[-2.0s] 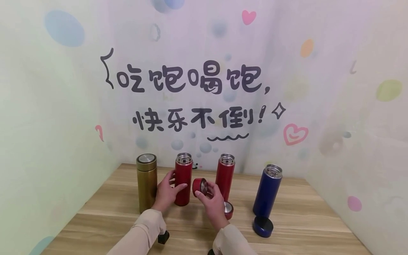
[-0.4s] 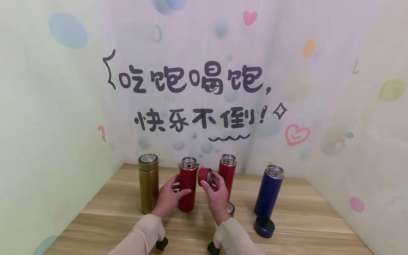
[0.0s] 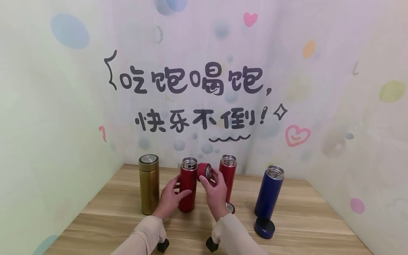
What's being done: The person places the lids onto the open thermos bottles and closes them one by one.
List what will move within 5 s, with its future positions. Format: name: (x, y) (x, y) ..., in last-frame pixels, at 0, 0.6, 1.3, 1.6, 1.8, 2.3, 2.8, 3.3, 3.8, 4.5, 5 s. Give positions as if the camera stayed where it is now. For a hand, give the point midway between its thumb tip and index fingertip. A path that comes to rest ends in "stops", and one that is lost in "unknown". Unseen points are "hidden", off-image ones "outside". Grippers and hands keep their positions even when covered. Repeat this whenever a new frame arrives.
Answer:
red lid with steel top: (205, 172) (202, 167) (199, 162) (198, 160) (196, 159) (192, 158) (190, 158) (190, 158) stops
right hand: (205, 171) (203, 166) (199, 160) (198, 157) (195, 155) (189, 155) (187, 155) (187, 156) (187, 159) stops

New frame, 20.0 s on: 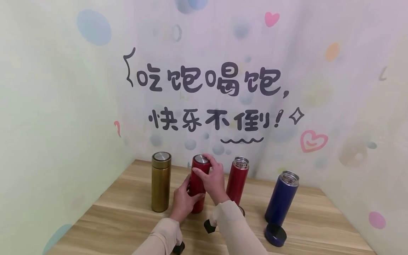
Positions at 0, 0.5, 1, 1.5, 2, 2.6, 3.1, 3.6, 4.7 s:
left hand: (197, 181) (196, 181) (195, 177) (200, 184) (214, 191) (225, 188) (226, 182) (232, 179) (234, 180)
right hand: (199, 160) (201, 161) (209, 166) (216, 177) (224, 189) (232, 198) (231, 203) (231, 209) (233, 213)

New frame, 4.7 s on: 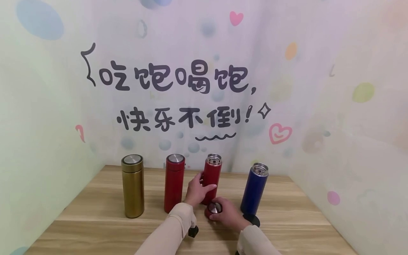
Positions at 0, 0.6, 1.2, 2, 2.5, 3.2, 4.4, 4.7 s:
red lid with steel top: (214, 210) (221, 205) (224, 199) (227, 186) (230, 178) (229, 168) (215, 159) (213, 158)
right hand: (210, 209) (216, 201) (222, 193) (228, 182) (231, 174) (231, 164) (213, 154) (211, 154)

